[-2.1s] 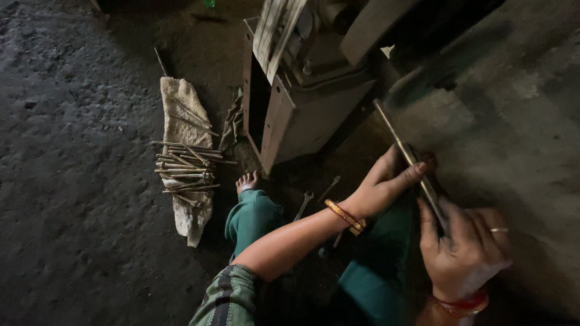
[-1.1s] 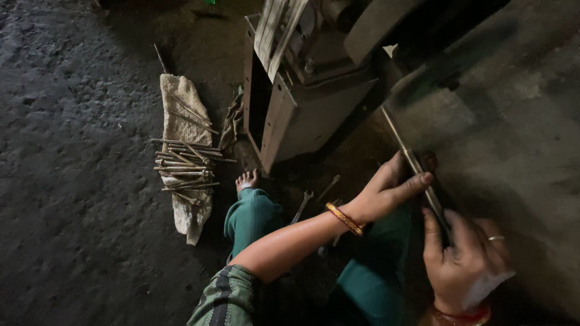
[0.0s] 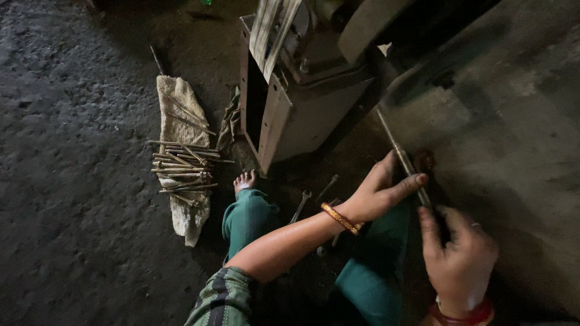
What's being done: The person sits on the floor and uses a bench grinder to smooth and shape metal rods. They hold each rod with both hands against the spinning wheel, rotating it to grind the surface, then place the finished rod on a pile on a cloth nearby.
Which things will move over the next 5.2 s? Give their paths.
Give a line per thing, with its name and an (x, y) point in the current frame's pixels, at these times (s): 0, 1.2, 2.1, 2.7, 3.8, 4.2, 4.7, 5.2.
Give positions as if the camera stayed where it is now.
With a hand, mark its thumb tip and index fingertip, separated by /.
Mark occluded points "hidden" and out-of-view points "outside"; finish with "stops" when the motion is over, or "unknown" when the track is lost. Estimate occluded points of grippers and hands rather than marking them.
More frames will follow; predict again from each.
left hand: (422, 182)/(424, 155) (421, 180)/(422, 156) (420, 181)/(423, 153) (419, 180)/(421, 152) (418, 179)/(421, 154) (422, 182)/(420, 159) (422, 183)/(421, 157) (419, 185)/(417, 168)
right hand: (424, 211)/(433, 215) (423, 205)/(426, 205) (434, 202)/(419, 224) (409, 210)/(420, 210) (414, 204)/(409, 215) (423, 203)/(419, 209) (418, 210)/(433, 213) (418, 212)/(428, 213)

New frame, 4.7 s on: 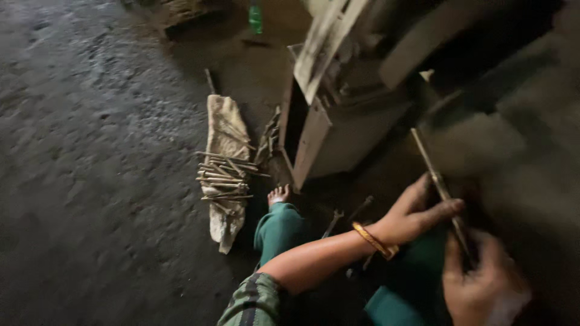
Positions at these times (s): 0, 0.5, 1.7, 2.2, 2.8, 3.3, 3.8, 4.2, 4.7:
metal rod: (445, 194) (437, 196) hidden hidden (429, 209) (427, 211) (431, 213) (436, 210) (435, 207)
left hand: (456, 208)/(456, 181) (453, 209)/(451, 192) unknown

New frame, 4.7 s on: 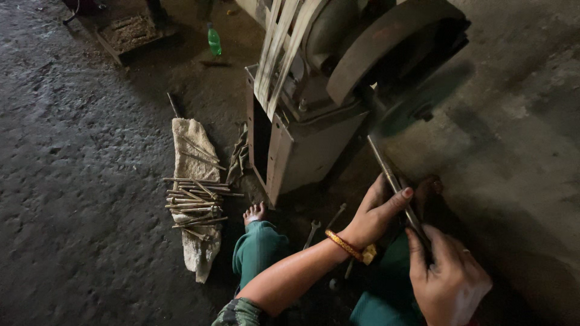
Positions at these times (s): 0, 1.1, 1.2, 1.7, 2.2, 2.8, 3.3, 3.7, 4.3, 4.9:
left hand: (408, 191)/(410, 177) (407, 191)/(406, 172) (407, 192)/(406, 173) (406, 191)/(407, 170) (411, 195)/(409, 182) (412, 192)/(415, 169) (408, 188)/(410, 170) (406, 187)/(406, 171) (407, 186)/(406, 169) (406, 184)/(408, 165)
right hand: (414, 230)/(425, 231) (410, 229)/(414, 234) (410, 228)/(413, 236) (410, 229)/(405, 238) (408, 233)/(422, 231) (414, 232)/(424, 233) (412, 227)/(413, 231) (421, 224)/(410, 240) (423, 222)/(412, 235) (423, 223)/(412, 233)

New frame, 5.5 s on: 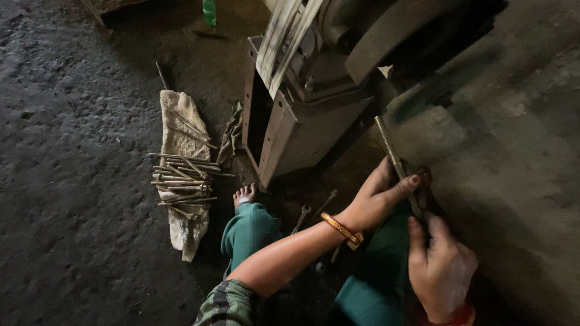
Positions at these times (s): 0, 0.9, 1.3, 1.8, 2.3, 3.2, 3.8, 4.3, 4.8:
metal rod: (403, 177) (406, 175) (408, 178) (407, 168) (409, 171) (411, 181) (412, 182) (413, 188) (405, 175)
left hand: (414, 179)/(417, 162) (413, 174)/(412, 161) (415, 179)/(415, 159) (418, 178)/(424, 170) (419, 179)/(424, 171) (422, 188)/(424, 181) (423, 193)/(423, 186) (424, 197)/(425, 187) (414, 178)/(421, 167)
right hand: (414, 221)/(422, 220) (411, 218)/(415, 218) (419, 214)/(431, 217) (427, 207)/(440, 215) (423, 207)/(440, 219) (426, 214)/(439, 226) (425, 216)/(440, 229) (425, 219)/(440, 230) (417, 205)/(434, 222)

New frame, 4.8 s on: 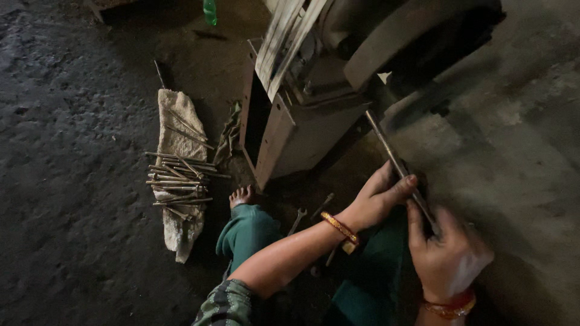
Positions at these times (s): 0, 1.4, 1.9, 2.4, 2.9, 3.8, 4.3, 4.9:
metal rod: (403, 175) (407, 177) (400, 163) (408, 174) (406, 181) (405, 178) (405, 176) (403, 165)
left hand: (412, 178)/(419, 167) (417, 187)/(424, 169) (413, 174)/(417, 165) (419, 186)/(419, 181) (419, 192)/(421, 181) (420, 188)/(419, 178) (419, 184)/(422, 169) (414, 173)/(415, 165)
right hand: (414, 204)/(431, 222) (420, 209)/(430, 218) (416, 197)/(431, 208) (419, 209)/(432, 220) (421, 216)/(430, 227) (414, 217)/(432, 218) (417, 211)/(431, 219) (412, 201)/(425, 207)

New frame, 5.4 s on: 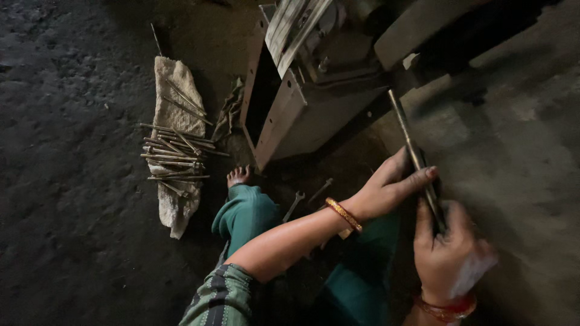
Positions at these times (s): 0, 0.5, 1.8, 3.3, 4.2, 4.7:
metal rod: (417, 160) (418, 165) (418, 169) (414, 159) (421, 170) (420, 174)
left hand: (431, 175)/(432, 163) (431, 180)/(432, 169) (434, 186)/(438, 162) (429, 173)/(427, 161) (432, 185)/(436, 170) (430, 189)/(435, 175)
right hand: (426, 203)/(436, 211) (429, 206)/(437, 218) (429, 209)/(433, 223) (424, 196)/(433, 218) (428, 208)/(440, 221) (430, 212)/(441, 220)

